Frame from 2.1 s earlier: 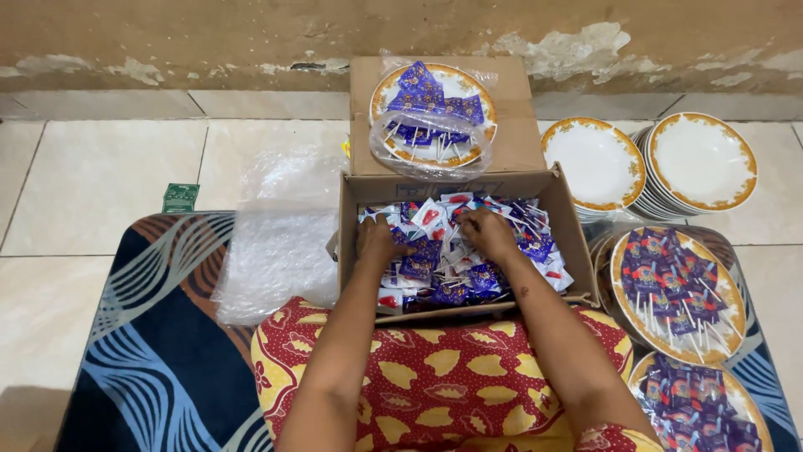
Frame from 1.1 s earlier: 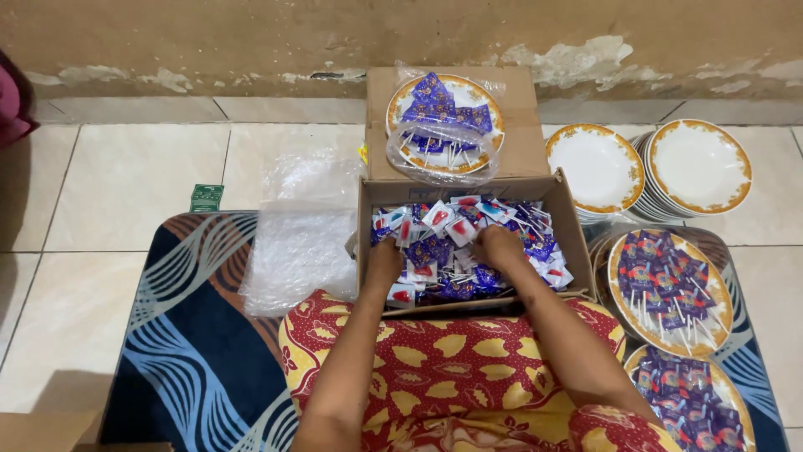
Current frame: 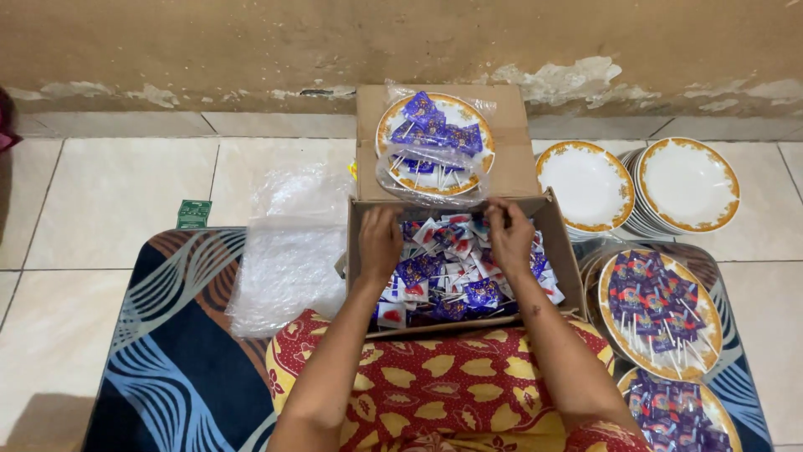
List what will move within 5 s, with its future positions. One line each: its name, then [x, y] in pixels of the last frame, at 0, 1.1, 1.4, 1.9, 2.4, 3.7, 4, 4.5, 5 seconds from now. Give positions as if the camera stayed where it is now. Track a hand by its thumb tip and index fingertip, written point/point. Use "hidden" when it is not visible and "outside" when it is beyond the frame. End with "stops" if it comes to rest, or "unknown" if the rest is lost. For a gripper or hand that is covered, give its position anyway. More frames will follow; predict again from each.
purple-wrapped lollipop: hidden hidden [394, 232] [422, 178] [421, 154] hidden hidden hidden hidden
purple-wrapped lollipop: hidden hidden [475, 236] [466, 175] [444, 165] hidden hidden hidden hidden
left hand: [393, 220]/[402, 213] [392, 258]/[398, 253] [397, 257]/[402, 250] [410, 206]/[417, 204] [411, 169]/[419, 167] [409, 287]/[412, 268] [401, 262]/[405, 253] [392, 263]/[395, 258] [386, 278]/[387, 266]
right hand: [492, 208]/[489, 199] [453, 237]/[451, 232] [480, 253]/[473, 245] [477, 190]/[482, 184] [444, 187]/[454, 184] [467, 244]/[458, 235] [468, 241]/[456, 227] [470, 246]/[469, 248] [482, 254]/[485, 250]

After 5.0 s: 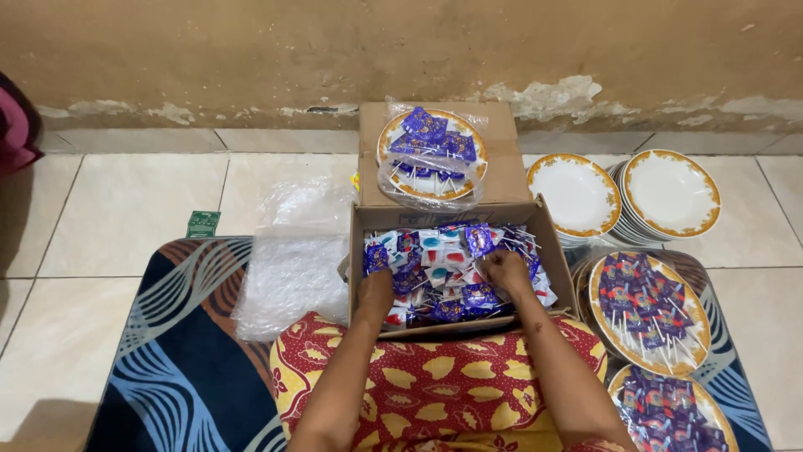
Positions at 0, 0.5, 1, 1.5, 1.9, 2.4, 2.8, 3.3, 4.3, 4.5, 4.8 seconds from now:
purple-wrapped lollipop: [478, 241] [475, 238] [449, 172] hidden hidden hidden hidden hidden hidden hidden hidden
purple-wrapped lollipop: [397, 264] [404, 254] [416, 171] hidden hidden hidden hidden hidden hidden hidden hidden
purple-wrapped lollipop: hidden hidden hidden hidden hidden hidden [425, 261] [415, 247] [420, 168] hidden hidden
purple-wrapped lollipop: hidden hidden hidden hidden hidden [474, 251] [472, 253] [476, 241] [442, 165] hidden hidden
left hand: [388, 291]/[389, 279] [391, 279]/[394, 274] [409, 189]/[413, 191] [396, 205]/[400, 199] [397, 268]/[402, 267] [418, 259]/[419, 254] [422, 277]/[414, 272] [406, 269]/[408, 262] [403, 171]/[410, 162] [384, 242]/[391, 238] [411, 284]/[416, 283]
right hand: [480, 264]/[483, 261] [492, 258]/[486, 256] [460, 186]/[463, 189] [486, 190]/[477, 180] [472, 255]/[478, 254] [483, 257]/[484, 258] [482, 269]/[481, 267] [487, 261]/[483, 258] [447, 169]/[447, 163] [482, 216]/[482, 211] [471, 253]/[465, 247]

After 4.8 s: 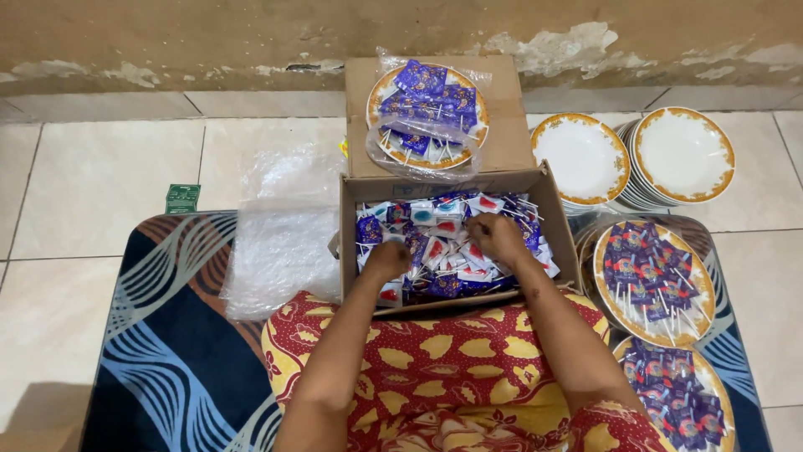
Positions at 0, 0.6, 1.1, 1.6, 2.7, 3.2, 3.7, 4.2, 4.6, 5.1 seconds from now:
purple-wrapped lollipop: hidden [413, 239] [404, 180] [417, 135] hidden hidden hidden hidden hidden hidden
purple-wrapped lollipop: hidden [470, 229] [453, 167] [439, 132] hidden hidden hidden hidden hidden hidden
purple-wrapped lollipop: hidden hidden hidden hidden [468, 217] [456, 214] [441, 139] hidden hidden hidden
purple-wrapped lollipop: hidden hidden hidden hidden hidden [410, 243] [408, 140] hidden hidden hidden
left hand: [408, 263]/[413, 261] [398, 270]/[398, 267] [389, 207]/[390, 201] [401, 135]/[406, 128] [389, 261]/[388, 259] [398, 268]/[391, 260] [392, 163]/[395, 163] [390, 144]/[392, 137] [370, 169]/[371, 152] [369, 176]/[368, 162]
right hand: [471, 232]/[465, 225] [483, 240]/[484, 233] [463, 188]/[472, 186] [444, 126]/[457, 132] [473, 241]/[474, 240] [470, 240]/[467, 236] [448, 160]/[454, 163] [456, 147]/[473, 140] [478, 176]/[480, 166] [495, 172]/[497, 167]

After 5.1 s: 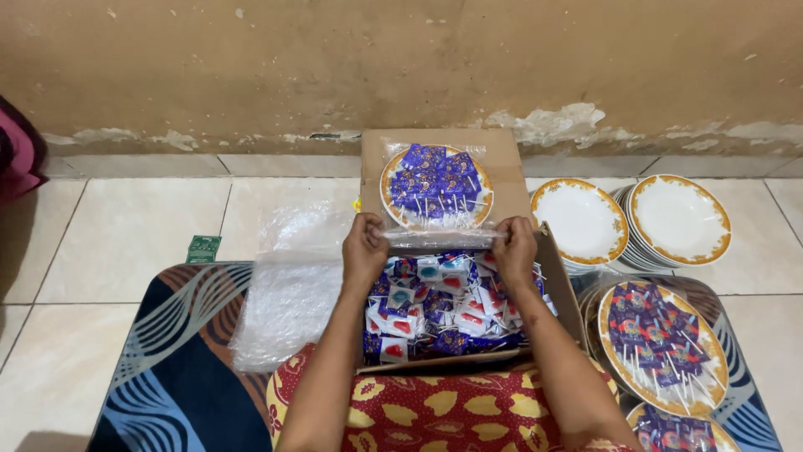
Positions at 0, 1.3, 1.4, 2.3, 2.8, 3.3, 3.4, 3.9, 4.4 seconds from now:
gold-rimmed white plate of purple lollipops: [437, 190] [434, 202] [433, 202] [437, 207] [440, 215] stops
clear plastic bag: [437, 201] [432, 219] [432, 220] [436, 228] [435, 236] [438, 240] stops
left hand: [382, 236]/[382, 224] [378, 278]/[376, 263] [372, 279]/[373, 268] [378, 289]/[380, 285] [370, 303]/[369, 303] [367, 307]/[361, 307] [371, 310]/[367, 306] [365, 313]/[369, 305] [402, 287]/[391, 269]
right hand: [500, 235]/[502, 230] [485, 277]/[484, 254] [492, 269]/[491, 257] [495, 281]/[495, 281] [501, 291]/[501, 287] [504, 292]/[502, 286] [496, 293]/[494, 289] [488, 321]/[478, 305] [490, 290]/[497, 276]

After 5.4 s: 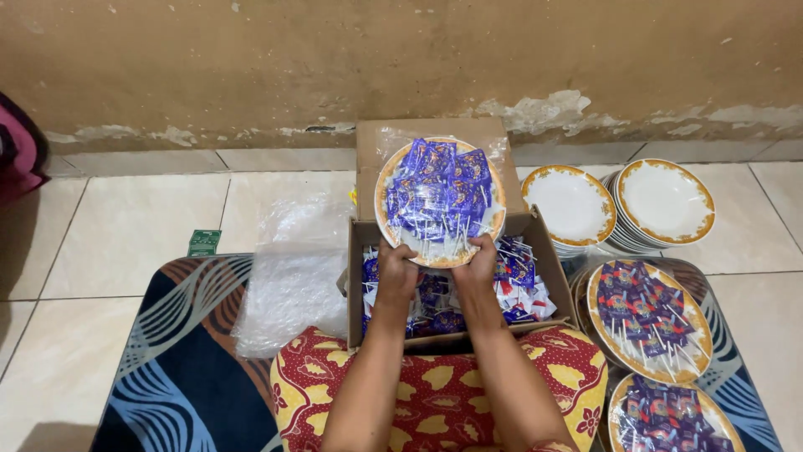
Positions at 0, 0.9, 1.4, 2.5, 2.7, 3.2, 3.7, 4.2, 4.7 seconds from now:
gold-rimmed white plate of purple lollipops: [440, 202] [446, 228] [452, 235] [472, 273] [485, 261] [529, 261] [522, 263] [507, 263] [523, 283]
clear plastic bag: [440, 202] [446, 222] [452, 229] [469, 266] [480, 254] [520, 254] [515, 256] [502, 256] [512, 276]
left hand: [413, 255]/[400, 229] [392, 248]/[401, 231] [400, 263]/[404, 240] [396, 240]/[430, 239] [402, 231]/[433, 228] [437, 229]/[469, 227] [434, 235]/[470, 231] [429, 236]/[460, 235] [443, 237]/[467, 239]
right hand: [472, 238]/[470, 217] [488, 272]/[478, 235] [506, 270]/[492, 234] [538, 296]/[513, 263] [567, 276]/[519, 242] [619, 268]/[566, 241] [579, 279]/[546, 258] [567, 278]/[555, 266] [593, 254]/[556, 251]

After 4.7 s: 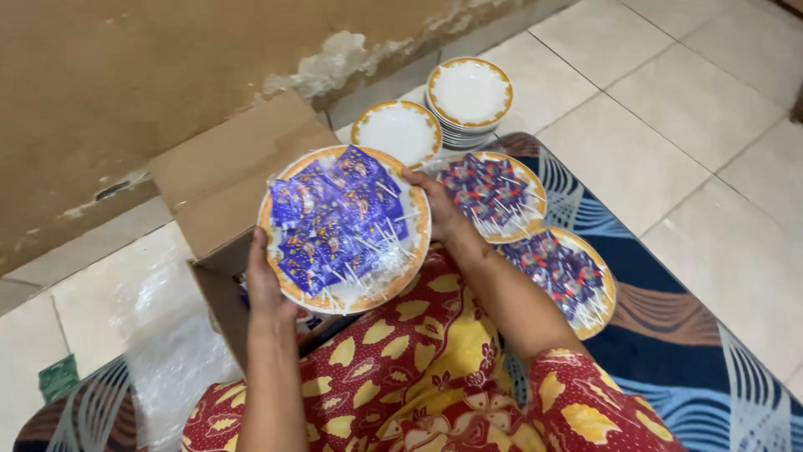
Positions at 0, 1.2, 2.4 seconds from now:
gold-rimmed white plate of purple lollipops: [345, 229] [628, 221] [590, 168]
clear plastic bag: [345, 227] [628, 221] [591, 168]
left hand: [261, 229]/[293, 217] [571, 173]/[583, 183] [546, 144]/[532, 141]
right hand: [407, 170]/[380, 184] [695, 223]/[661, 203] [639, 188]/[619, 174]

